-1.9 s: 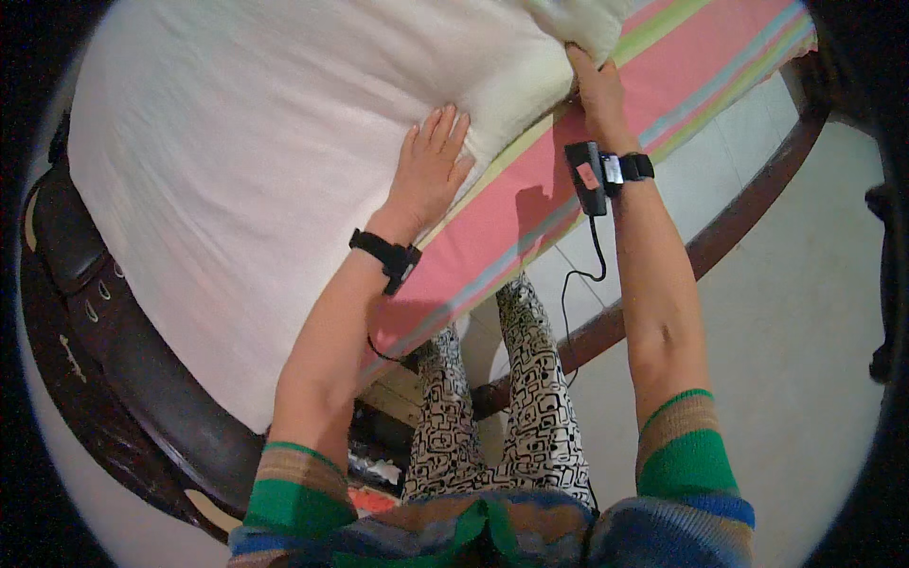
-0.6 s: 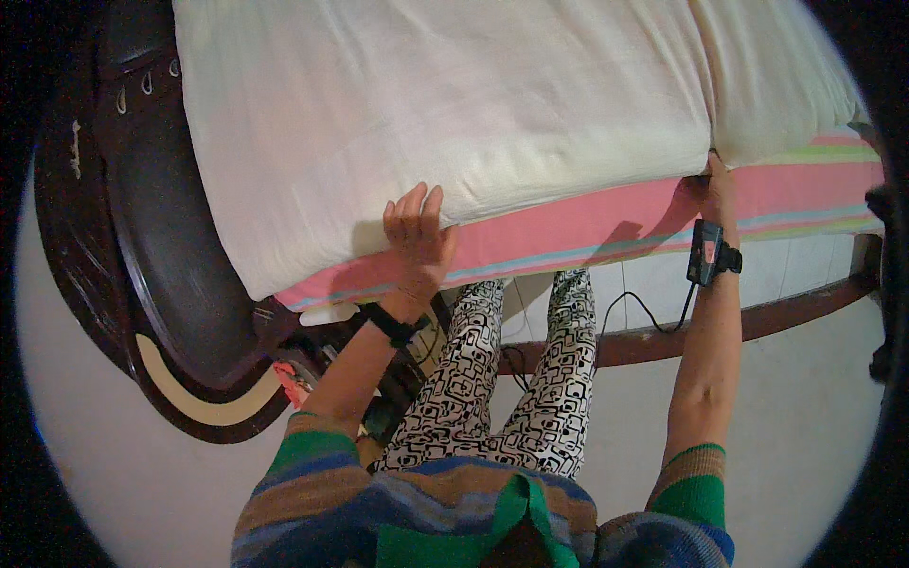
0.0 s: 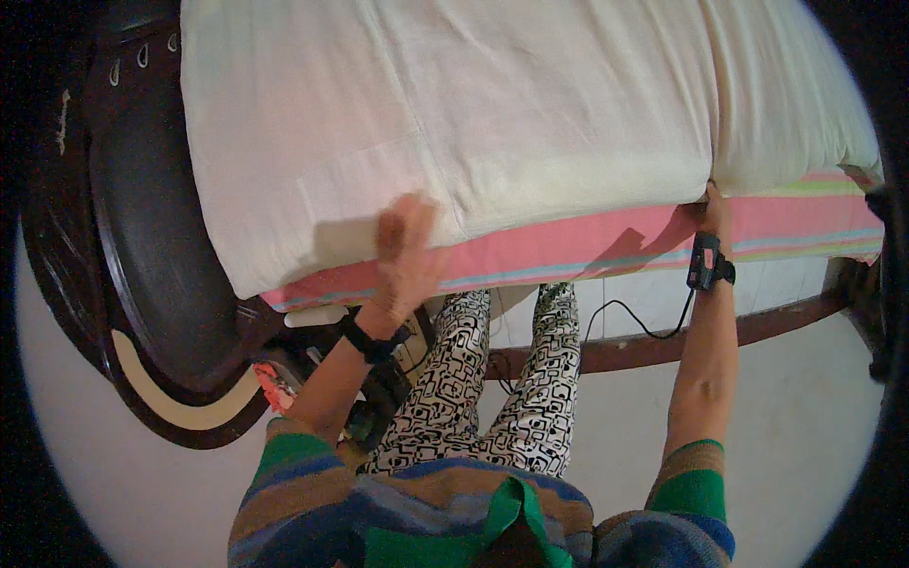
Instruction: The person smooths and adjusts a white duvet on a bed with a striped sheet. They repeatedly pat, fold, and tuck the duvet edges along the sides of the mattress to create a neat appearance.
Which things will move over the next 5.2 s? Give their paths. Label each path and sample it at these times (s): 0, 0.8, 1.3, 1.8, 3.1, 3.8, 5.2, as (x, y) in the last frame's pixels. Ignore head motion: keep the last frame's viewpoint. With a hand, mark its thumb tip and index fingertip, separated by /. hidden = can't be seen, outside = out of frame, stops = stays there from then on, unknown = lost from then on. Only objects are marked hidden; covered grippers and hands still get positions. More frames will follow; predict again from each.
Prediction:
white duvet: (490, 106) (548, 65) (549, 17) (534, 48) (533, 88) (561, 19) outside
left hand: (433, 237)/(422, 202) (547, 187)/(541, 148) (464, 162)/(454, 121) (469, 178)/(465, 135) (518, 225)/(537, 203) (481, 201)/(492, 188) (352, 159)/(348, 146)
right hand: (702, 179)/(694, 177) (596, 213)/(591, 204) (723, 94)/(709, 91) (712, 183)/(710, 179) (615, 215)/(610, 211) (662, 189)/(663, 183) (677, 147)/(654, 132)

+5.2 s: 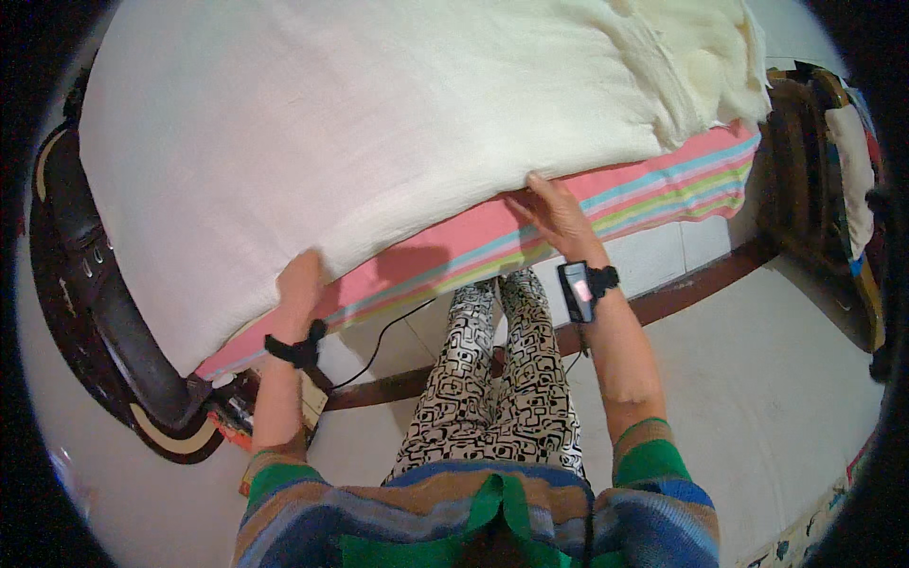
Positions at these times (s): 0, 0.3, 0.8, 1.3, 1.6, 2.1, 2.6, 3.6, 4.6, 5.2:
white duvet: (384, 106) (390, 111) (384, 126) (384, 136) (380, 130) (382, 138) (384, 139) (372, 168) (368, 186) (358, 191)
left hand: (323, 263)/(317, 253) (447, 154)/(443, 118) (448, 150)/(435, 113) (442, 141)/(433, 107) (436, 147)/(433, 108) (433, 160)/(430, 126) (438, 161)/(431, 123) (387, 193)/(380, 155) (385, 193)/(376, 159) (352, 218)/(339, 189)
right hand: (535, 175)/(520, 167) (481, 170)/(476, 160) (465, 200)/(468, 186) (451, 202)/(461, 181) (466, 213)/(473, 194) (438, 216)/(440, 202) (417, 237)/(417, 217) (404, 255)/(402, 262) (395, 271)/(396, 277) (348, 252)/(348, 253)

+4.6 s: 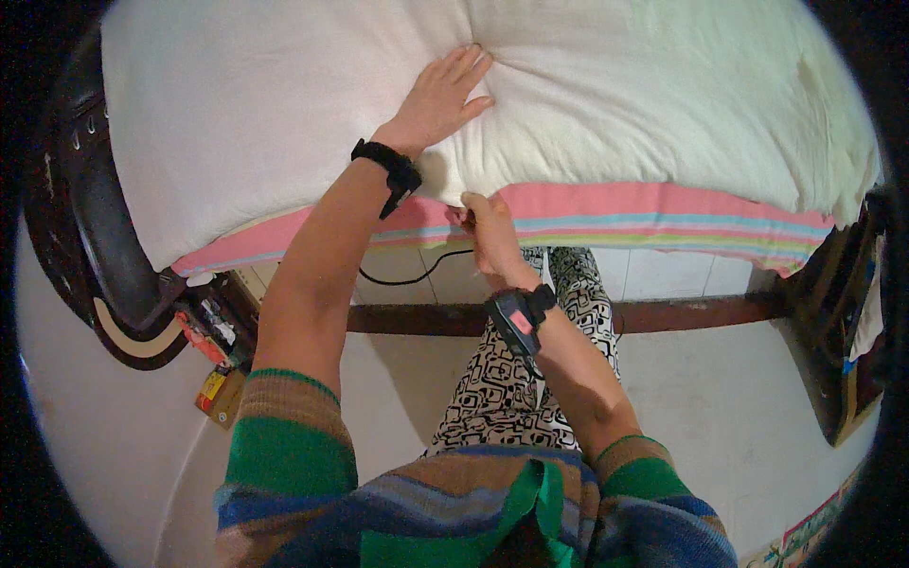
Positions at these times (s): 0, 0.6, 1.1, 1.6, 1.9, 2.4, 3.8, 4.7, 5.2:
white duvet: (469, 85) (451, 87) (486, 62) (493, 42) (497, 34) (501, 45) (579, 10) (635, 6) outside
left hand: (487, 101)/(490, 57) (427, 118)/(420, 78) (480, 111)/(470, 62) (558, 133)/(561, 86) (624, 132)/(638, 99) (584, 129)/(587, 82) (667, 140)/(677, 95) (707, 149)/(721, 106) (715, 137)/(734, 101)
right hand: (468, 199)/(466, 206) (414, 159)/(412, 159) (483, 189)/(477, 198) (559, 186)/(553, 183) (630, 164)/(625, 149) (586, 189)/(584, 176) (714, 197)/(717, 182) (790, 190)/(779, 188) (719, 191)/(712, 163)

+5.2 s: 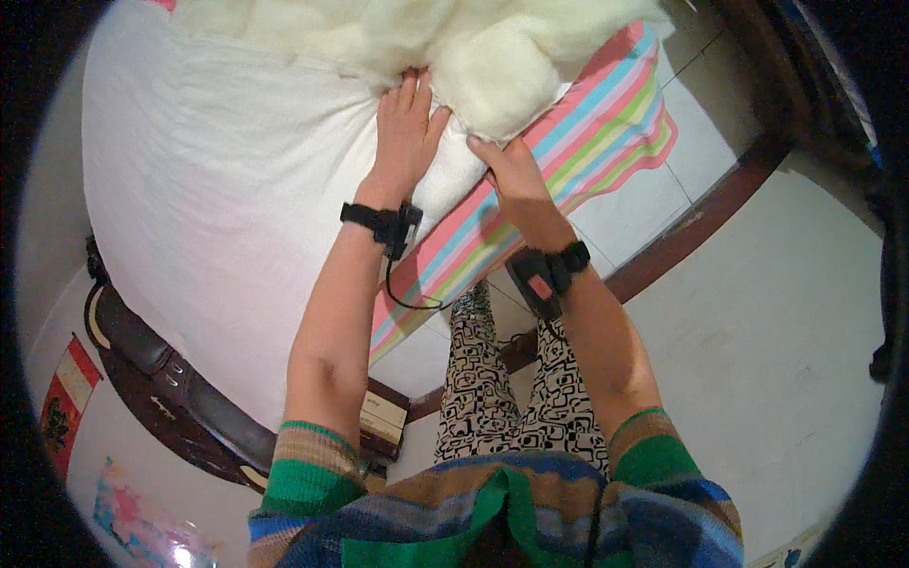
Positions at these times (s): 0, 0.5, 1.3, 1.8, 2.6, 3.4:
white duvet: (298, 135) (309, 136) (338, 197) (375, 198) (384, 213) (358, 275)
left hand: (443, 111)/(426, 73) (451, 107)/(437, 65) (381, 254)/(395, 240) (428, 244)/(436, 230) (398, 264)/(411, 252) (428, 309)/(447, 278)
right hand: (469, 144)/(469, 124) (517, 132)/(525, 119) (497, 169)/(493, 173) (522, 159)/(523, 150) (510, 168)/(516, 164) (453, 207)/(431, 212)

